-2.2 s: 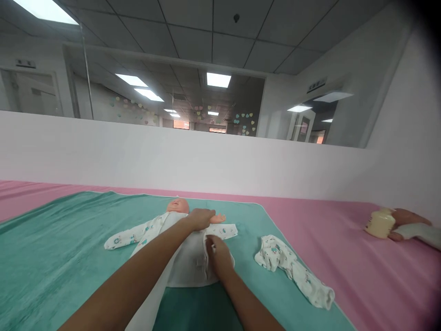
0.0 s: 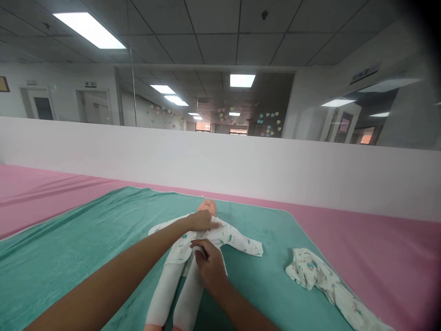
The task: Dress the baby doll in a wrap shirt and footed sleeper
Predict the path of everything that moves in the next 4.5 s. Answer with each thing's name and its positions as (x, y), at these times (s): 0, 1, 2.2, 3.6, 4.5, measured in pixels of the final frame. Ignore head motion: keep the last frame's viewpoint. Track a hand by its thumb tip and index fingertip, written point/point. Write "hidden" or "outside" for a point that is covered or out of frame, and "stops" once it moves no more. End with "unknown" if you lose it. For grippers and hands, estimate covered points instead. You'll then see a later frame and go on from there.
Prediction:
white patterned wrap shirt: (205, 236) (200, 233) (199, 242) stops
left hand: (216, 226)/(209, 228) (186, 247)/(186, 236) (181, 232)/(179, 243) (206, 210)/(205, 212) (206, 210)/(204, 212)
right hand: (200, 254)/(192, 246) (201, 251)/(202, 261) (231, 247)/(231, 252) (208, 210)/(208, 214) (208, 213)/(207, 214)

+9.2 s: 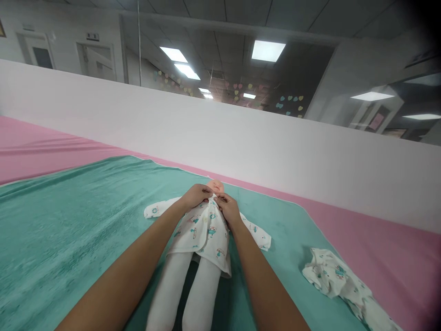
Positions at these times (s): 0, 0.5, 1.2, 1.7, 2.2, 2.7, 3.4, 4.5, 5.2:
left hand: (214, 195)/(215, 197) (212, 197)/(213, 194) (212, 196)/(215, 195) (208, 201)/(209, 201) (208, 205)/(212, 204) (213, 209)/(212, 210) (211, 204)/(209, 208) (205, 212)/(203, 215) (208, 209)/(212, 203)
right hand: (215, 198)/(215, 197) (215, 197)/(217, 197) (217, 196)/(216, 196) (210, 207)/(216, 206) (210, 211)/(214, 213) (219, 204)/(221, 212) (214, 206)/(212, 212) (209, 214)/(217, 211) (213, 210)/(218, 210)

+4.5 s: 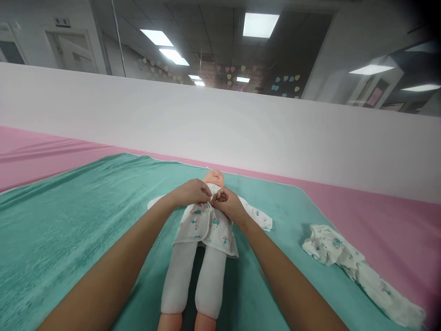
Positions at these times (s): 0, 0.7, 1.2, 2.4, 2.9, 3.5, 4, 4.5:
left hand: (207, 201)/(205, 204) (210, 198)/(213, 192) (212, 197)/(211, 196) (204, 212)/(203, 215) (206, 214)/(204, 218) (207, 216)/(204, 223) stops
right hand: (211, 202)/(219, 199) (215, 198)/(220, 198) (214, 197)/(220, 198) (213, 217)/(216, 224) (212, 216)/(214, 228) stops

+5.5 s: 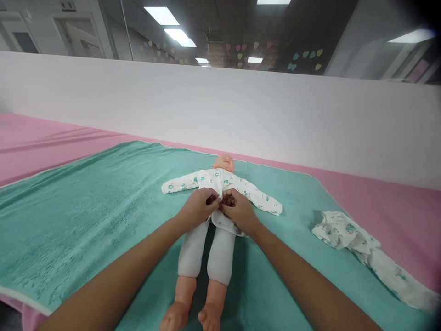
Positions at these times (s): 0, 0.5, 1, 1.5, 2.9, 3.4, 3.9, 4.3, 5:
left hand: (219, 199)/(214, 206) (217, 200)/(215, 203) (217, 197)/(218, 201) (216, 196)/(217, 204) (215, 195)/(213, 203) (179, 181)/(179, 186) (167, 180)/(164, 184) (162, 178)/(162, 178) (199, 184)/(201, 184)
right hand: (220, 204)/(222, 201) (221, 198)/(221, 200) (222, 197)/(222, 199) (220, 198)/(220, 201) (223, 197)/(220, 200) (251, 196)/(249, 200) (279, 202)/(281, 202) (286, 199)/(286, 198) (237, 217)/(237, 210)

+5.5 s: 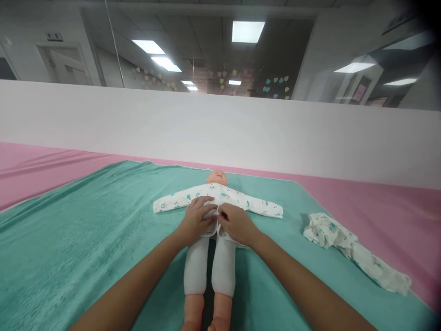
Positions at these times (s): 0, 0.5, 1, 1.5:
white patterned wrap shirt: (216, 207) (217, 206) (221, 201) (219, 198)
left hand: (212, 217)/(220, 209) (211, 218)/(220, 217) (210, 214)/(208, 216) (189, 208)/(199, 204)
right hand: (222, 215)/(224, 221) (225, 210)/(224, 215) (255, 205)/(254, 206) (349, 231)/(325, 220)

